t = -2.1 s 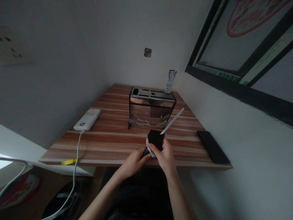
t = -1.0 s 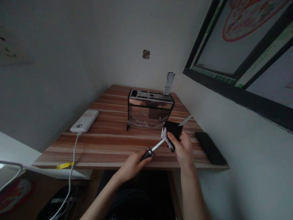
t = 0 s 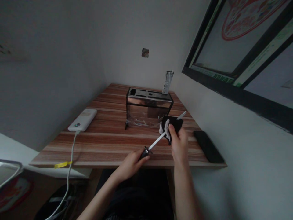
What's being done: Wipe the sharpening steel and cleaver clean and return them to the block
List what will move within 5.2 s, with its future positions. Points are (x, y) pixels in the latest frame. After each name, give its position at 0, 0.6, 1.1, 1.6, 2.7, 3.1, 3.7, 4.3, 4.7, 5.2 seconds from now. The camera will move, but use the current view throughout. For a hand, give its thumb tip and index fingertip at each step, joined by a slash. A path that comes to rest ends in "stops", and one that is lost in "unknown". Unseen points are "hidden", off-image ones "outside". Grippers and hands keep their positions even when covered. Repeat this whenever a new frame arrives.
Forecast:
sharpening steel with black handle: (159, 139) (162, 132) (163, 134) (168, 131) (164, 140) (162, 140) (160, 133) (163, 134) (154, 147) (163, 140)
black and white cloth: (171, 126) (152, 141) (154, 142) (159, 139) (189, 120) (180, 123) (152, 142) (154, 142) (163, 137) (185, 122)
right hand: (170, 125)/(167, 126) (148, 143)/(151, 136) (150, 144)/(153, 137) (155, 139)/(157, 134) (188, 119)/(186, 117) (180, 122)/(177, 123) (148, 143)/(150, 137) (150, 145)/(152, 139) (161, 137)/(161, 134) (184, 121)/(183, 119)

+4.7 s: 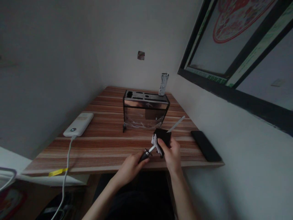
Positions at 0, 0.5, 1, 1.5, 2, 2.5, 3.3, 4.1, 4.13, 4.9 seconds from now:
sharpening steel with black handle: (152, 149) (161, 142) (159, 142) (159, 135) (165, 134) (160, 143) (164, 130) (170, 134) (170, 133) (161, 144)
black and white cloth: (161, 139) (182, 123) (174, 127) (151, 145) (156, 142) (175, 129) (156, 139) (160, 142) (161, 142) (184, 124)
right hand: (159, 139)/(159, 136) (181, 121)/(179, 120) (174, 126)/(172, 126) (147, 147)/(149, 141) (153, 143)/(154, 139) (174, 128)/(174, 126) (153, 140)/(153, 138) (157, 143)/(157, 139) (158, 142)/(158, 139) (185, 122)/(184, 121)

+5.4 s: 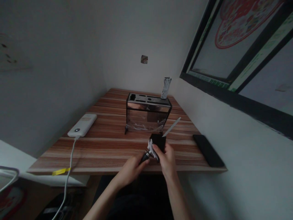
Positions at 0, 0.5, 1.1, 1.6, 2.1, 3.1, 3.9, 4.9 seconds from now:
sharpening steel with black handle: (165, 134) (164, 140) (162, 146) (163, 147) (154, 150) (157, 149) (162, 147) (170, 139)
black and white cloth: (157, 143) (155, 148) (177, 133) (188, 127) (162, 141) (168, 140) (179, 131) (161, 146)
right hand: (153, 145)/(154, 141) (151, 149)/(153, 143) (175, 132)/(175, 130) (188, 125)/(187, 124) (159, 142)/(159, 140) (164, 141)/(165, 138) (177, 131)/(177, 129) (158, 146)/(159, 142)

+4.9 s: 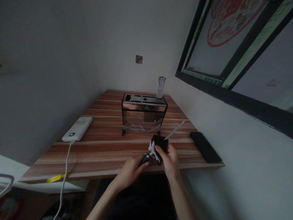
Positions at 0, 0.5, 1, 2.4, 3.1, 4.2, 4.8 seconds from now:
sharpening steel with black handle: (167, 137) (161, 147) (161, 147) (164, 147) (161, 149) (161, 150) (161, 144)
black and white cloth: (159, 145) (181, 128) (205, 132) (156, 153) (174, 141) (174, 141) (154, 152)
left hand: (147, 163)/(148, 163) (148, 164)/(148, 165) (147, 163)/(149, 164) (148, 164)/(149, 162) (148, 164)/(148, 164) (148, 165)/(147, 165) (147, 163)/(149, 156)
right hand: (156, 146)/(157, 142) (179, 127)/(179, 125) (213, 128)/(210, 126) (152, 154)/(152, 152) (171, 140)/(169, 139) (171, 140)/(169, 139) (149, 153)/(150, 151)

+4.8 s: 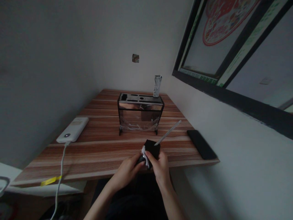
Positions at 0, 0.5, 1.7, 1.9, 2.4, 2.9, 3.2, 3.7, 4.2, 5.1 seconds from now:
sharpening steel with black handle: (158, 142) (164, 141) (159, 148) (152, 151) (158, 142) (165, 142) (155, 151) (160, 149) (159, 149) (161, 145)
black and white cloth: (151, 150) (157, 149) (176, 136) (163, 142) (152, 150) (157, 149) (166, 144) (184, 133) (177, 136) (154, 152)
left hand: (144, 162)/(146, 155) (145, 163)/(146, 163) (145, 164)/(146, 163) (144, 162)/(145, 161) (144, 162)/(147, 154) (145, 163)/(147, 160) (145, 164)/(146, 161) (145, 164)/(145, 164) (145, 164)/(146, 163) (145, 164)/(147, 160)
right hand: (146, 151)/(147, 150) (153, 149)/(153, 146) (175, 133)/(173, 133) (158, 142)/(156, 141) (146, 151)/(147, 149) (153, 149)/(153, 148) (163, 143)/(162, 141) (183, 131)/(182, 129) (179, 133)/(177, 132) (149, 153)/(150, 150)

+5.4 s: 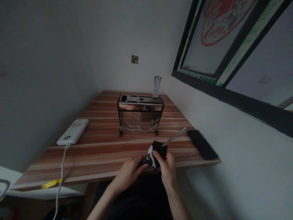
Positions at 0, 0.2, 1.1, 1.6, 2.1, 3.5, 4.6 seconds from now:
sharpening steel with black handle: (165, 144) (155, 153) (160, 150) (165, 141) (161, 145) (160, 150) (161, 145)
black and white cloth: (158, 152) (165, 147) (184, 133) (158, 148) (154, 152) (182, 134) (154, 153)
right hand: (154, 151)/(154, 150) (162, 146)/(161, 144) (185, 130)/(183, 129) (153, 149)/(153, 147) (149, 154)/(149, 151) (183, 130)/(183, 129) (150, 154)/(150, 152)

